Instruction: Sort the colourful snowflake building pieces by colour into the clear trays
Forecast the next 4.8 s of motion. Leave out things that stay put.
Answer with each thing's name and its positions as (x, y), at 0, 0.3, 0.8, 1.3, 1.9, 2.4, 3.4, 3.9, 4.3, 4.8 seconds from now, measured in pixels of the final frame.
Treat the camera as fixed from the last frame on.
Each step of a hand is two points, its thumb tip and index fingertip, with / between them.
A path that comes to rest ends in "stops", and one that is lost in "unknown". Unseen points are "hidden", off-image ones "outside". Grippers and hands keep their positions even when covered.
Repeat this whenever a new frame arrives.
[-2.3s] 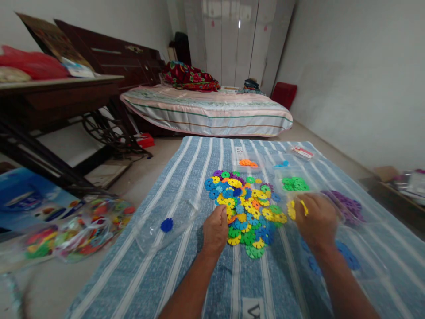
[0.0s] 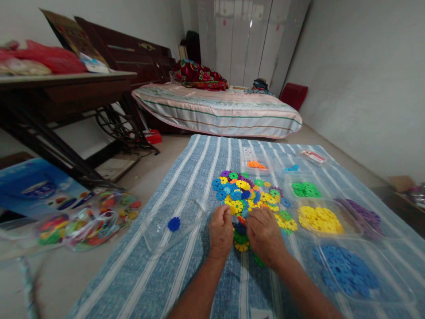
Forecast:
pile of mixed snowflake pieces: (247, 204) (247, 204) (247, 204) (242, 213) (251, 225) (254, 216) (265, 229) stops
purple lattice piece: hidden hidden hidden hidden hidden hidden (278, 250) (296, 245) hidden hidden
left hand: (227, 210)/(232, 209) (228, 211)/(232, 209) (227, 212)/(231, 209) (228, 214)/(223, 202) (224, 206)/(223, 198) (230, 205)/(230, 199) (235, 208)/(231, 199) stops
right hand: (248, 223)/(246, 229) (261, 177)/(260, 185) (237, 188)/(237, 186) (212, 185)/(218, 177) (231, 211)/(230, 210) (249, 250)/(246, 234) (277, 254)/(277, 237) (306, 238)/(300, 237) unknown

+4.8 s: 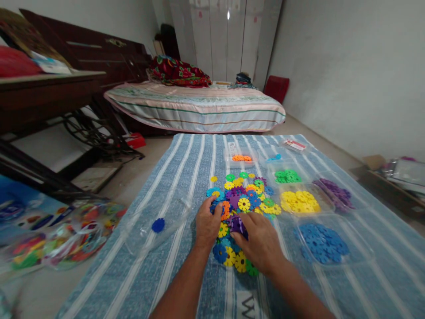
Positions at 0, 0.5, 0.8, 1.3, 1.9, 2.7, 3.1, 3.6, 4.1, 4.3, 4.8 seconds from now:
purple lattice piece: hidden hidden hidden (238, 230) (238, 230) (300, 201) (329, 188) hidden hidden hidden hidden
blue snowflake piece: hidden hidden hidden hidden hidden hidden hidden (217, 210) (219, 212) (219, 212) (308, 217)
right hand: (236, 232)/(237, 220) (242, 237)/(236, 231) (241, 237)/(234, 233) (272, 215)/(264, 211) (281, 216)/(277, 213) (297, 206)/(299, 196) (319, 190)/(324, 186) (231, 222)/(229, 214) (222, 220)/(220, 215) (223, 219)/(222, 218) (312, 225)/(314, 224)

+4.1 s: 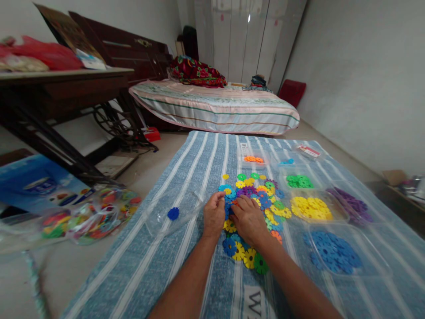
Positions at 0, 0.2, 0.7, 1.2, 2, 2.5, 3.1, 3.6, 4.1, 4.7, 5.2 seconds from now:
blue snowflake piece: (230, 207) (230, 207) (320, 221) hidden hidden hidden hidden hidden hidden hidden hidden
blue snowflake piece: hidden hidden (231, 212) (231, 212) (235, 216) (265, 217) hidden hidden hidden hidden hidden
blue snowflake piece: hidden hidden hidden hidden hidden (237, 217) (237, 217) (237, 218) (272, 222) hidden hidden
left hand: (222, 199)/(225, 194) (223, 198)/(226, 194) (223, 198)/(226, 195) (228, 198)/(231, 196) (232, 199)/(235, 197) (232, 198)/(234, 197) (232, 199)/(233, 196) (233, 199)/(235, 197) (232, 199)/(234, 197) (227, 196)/(228, 195) (224, 197)/(224, 196)
right hand: (232, 214)/(231, 210) (234, 213)/(233, 212) (325, 229)/(326, 229) (256, 241)/(252, 237) (237, 227)/(236, 223) (271, 226)/(267, 226) (294, 242)/(293, 241) (241, 219)/(240, 215) (280, 220)/(280, 222) (284, 238)/(281, 235) (227, 222)/(228, 217)

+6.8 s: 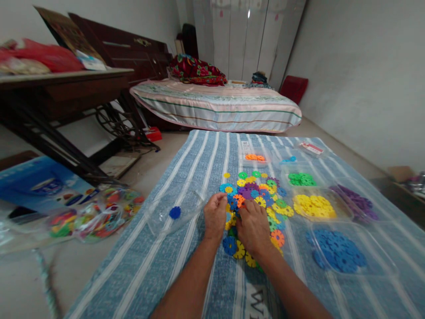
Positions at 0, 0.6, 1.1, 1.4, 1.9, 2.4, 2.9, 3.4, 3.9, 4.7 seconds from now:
light blue snowflake piece: hidden (250, 214) (277, 169) hidden hidden hidden hidden hidden hidden hidden
right hand: (241, 217)/(239, 216) (246, 209)/(241, 212) (281, 167)/(278, 170) (272, 166)/(268, 167) (229, 218)/(227, 212) (234, 208)/(231, 208) (293, 145)/(293, 148) unknown

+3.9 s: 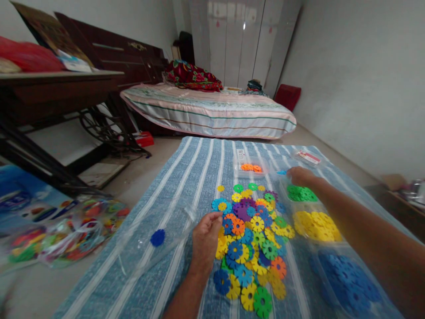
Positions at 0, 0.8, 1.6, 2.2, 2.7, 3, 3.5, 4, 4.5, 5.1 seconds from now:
dark blue snowflake piece: hidden hidden hidden (261, 266) (261, 266) (261, 266) (261, 266) (263, 262) (259, 257) (154, 246)
left hand: (222, 218)/(223, 215) (224, 219)/(224, 216) (228, 221)/(229, 217) (254, 247)/(255, 252) (247, 238)/(246, 244) (247, 238)/(246, 244) (248, 241)/(248, 246) (255, 247)/(254, 250) (259, 253)/(254, 246) (147, 245)/(155, 246)
right hand: (286, 181)/(286, 176) (268, 258)/(260, 254) (278, 258)/(273, 262) (273, 260)/(265, 257) (273, 265)/(267, 257) (277, 266)/(268, 258) (276, 263)/(270, 260) (267, 246)/(261, 240) (266, 248)/(260, 242) (283, 271)/(278, 264)

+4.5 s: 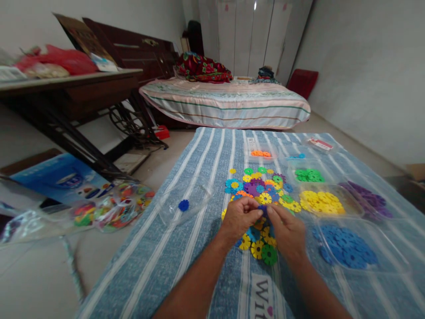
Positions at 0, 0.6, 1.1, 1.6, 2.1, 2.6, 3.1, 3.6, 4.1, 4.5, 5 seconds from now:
dark blue snowflake piece: (262, 210) (181, 206) stops
light blue snowflake piece: hidden hidden hidden hidden hidden hidden (253, 234) (252, 232) (261, 226) (262, 216) hidden
left hand: (263, 214)/(259, 210) (175, 207)/(181, 208) (196, 196)/(199, 194) (243, 233)/(246, 228) (237, 239)/(240, 231) (233, 237)/(236, 233) (234, 237)/(236, 235) (233, 236)/(236, 234) (234, 236)/(236, 235) (233, 234)/(234, 236) (232, 235)/(233, 238)
right hand: (269, 211)/(265, 208) (283, 230)/(280, 226) (284, 234)/(280, 228) (276, 236)/(275, 229) (277, 236)/(279, 238) (261, 235)/(257, 235) (254, 241)/(253, 233) (257, 238)/(253, 231) (269, 228)/(262, 226) (270, 215)/(266, 219) (300, 137)/(302, 143)

